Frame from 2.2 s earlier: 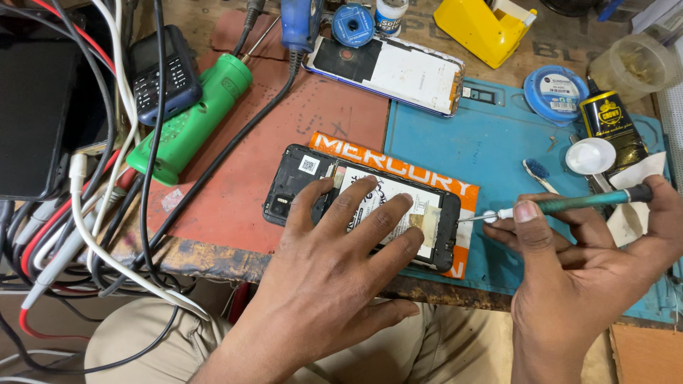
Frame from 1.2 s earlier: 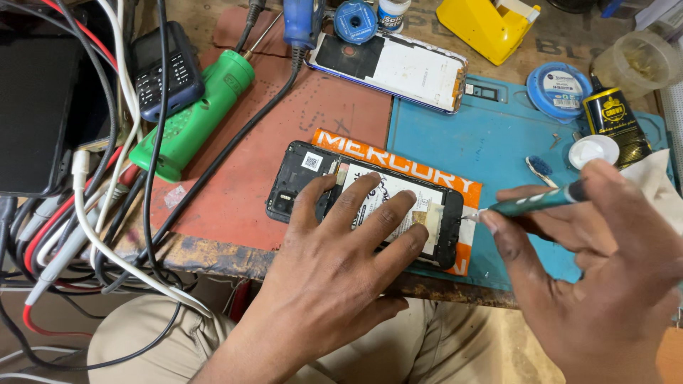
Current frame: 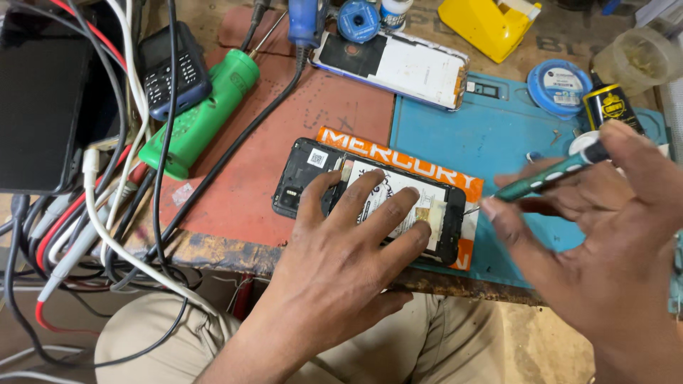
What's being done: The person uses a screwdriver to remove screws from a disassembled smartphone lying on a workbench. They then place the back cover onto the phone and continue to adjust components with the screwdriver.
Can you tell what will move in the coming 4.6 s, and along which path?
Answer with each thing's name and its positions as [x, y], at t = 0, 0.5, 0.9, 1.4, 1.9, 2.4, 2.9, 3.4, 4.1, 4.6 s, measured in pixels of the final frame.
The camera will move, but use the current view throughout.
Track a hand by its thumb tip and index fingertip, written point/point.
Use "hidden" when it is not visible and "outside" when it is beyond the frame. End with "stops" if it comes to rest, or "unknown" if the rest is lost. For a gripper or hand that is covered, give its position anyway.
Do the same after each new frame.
green precision screwdriver: [539, 181] [539, 183] [524, 184] [519, 41] [650, 67] [459, 29] [517, 41] [539, 45] [525, 78] [472, 34]
phone back cover with white lining: [390, 65] [390, 65] [390, 65] [390, 65] [390, 65] [391, 63] [415, 73] [422, 55] [433, 85] [343, 75]
small blue wire spool: [359, 21] [359, 21] [359, 21] [359, 21] [359, 21] [359, 21] [384, 81] [371, 82] stops
right hand: [505, 201]/[613, 111] [519, 216]/[613, 152] [502, 219]/[584, 160] [498, 62]/[525, 3] [569, 93]/[626, 92] [417, 117]/[470, 36] [464, 100]/[515, 58] [477, 78]/[535, 60] [493, 110]/[542, 102] [410, 74]/[458, 55]

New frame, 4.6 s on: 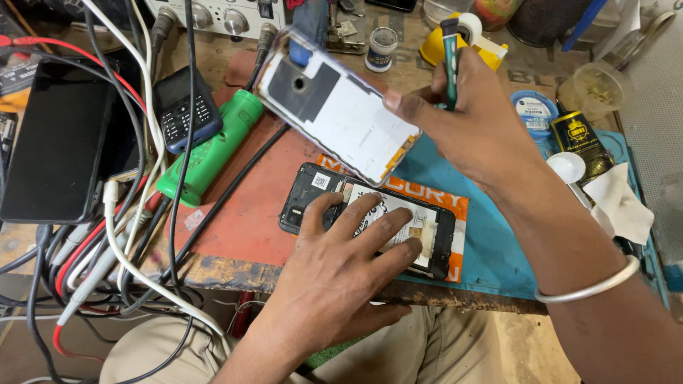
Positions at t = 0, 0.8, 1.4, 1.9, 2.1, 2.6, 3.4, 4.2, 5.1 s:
green precision screwdriver: [450, 69] [505, 61] [497, 64] [496, 63] [510, 59] [527, 154] [521, 190] [499, 166] [411, 173]
opened black smartphone with white battery: [368, 221] [369, 224] [370, 224] [369, 223] [368, 223] [370, 220] [368, 221] [385, 223] [390, 222]
phone back cover with white lining: [337, 109] [337, 144] stops
orange and white Mercury packet: [393, 196] [393, 196] [393, 196] [393, 196] [393, 196] [393, 196] [393, 196] [401, 198] [368, 202]
left hand: [403, 314]/[413, 248] [404, 318]/[415, 248] [404, 318]/[418, 248] [404, 317]/[417, 247] [404, 317]/[418, 247] [404, 320]/[417, 239] [404, 318]/[418, 237] [465, 311]/[472, 283] [308, 250]/[305, 196]
right hand: [398, 105]/[440, 87] [470, 68]/[502, 54] [464, 80]/[498, 58] [463, 76]/[494, 56] [484, 66]/[537, 29] [527, 169]/[582, 117] [493, 203]/[580, 161] [474, 186]/[570, 125] [385, 201]/[464, 127]

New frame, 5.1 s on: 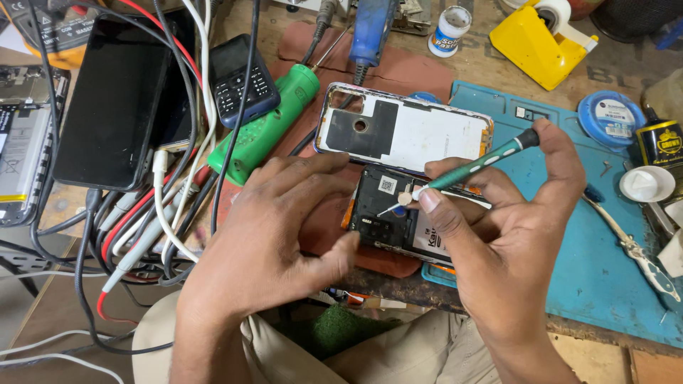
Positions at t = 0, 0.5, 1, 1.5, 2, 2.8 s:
green precision screwdriver: [464, 172] [481, 177] [471, 183] [474, 185] [465, 193] [437, 183]
left hand: [345, 240]/[347, 184] [368, 266]/[359, 207] [366, 262]/[358, 207] [366, 261]/[359, 205] [367, 260]/[362, 204] [369, 261]/[384, 209]
right hand: [431, 198]/[533, 127] [450, 202]/[554, 141] [439, 207]/[546, 144] [438, 211]/[555, 147] [428, 220]/[538, 164] [413, 208]/[488, 148]

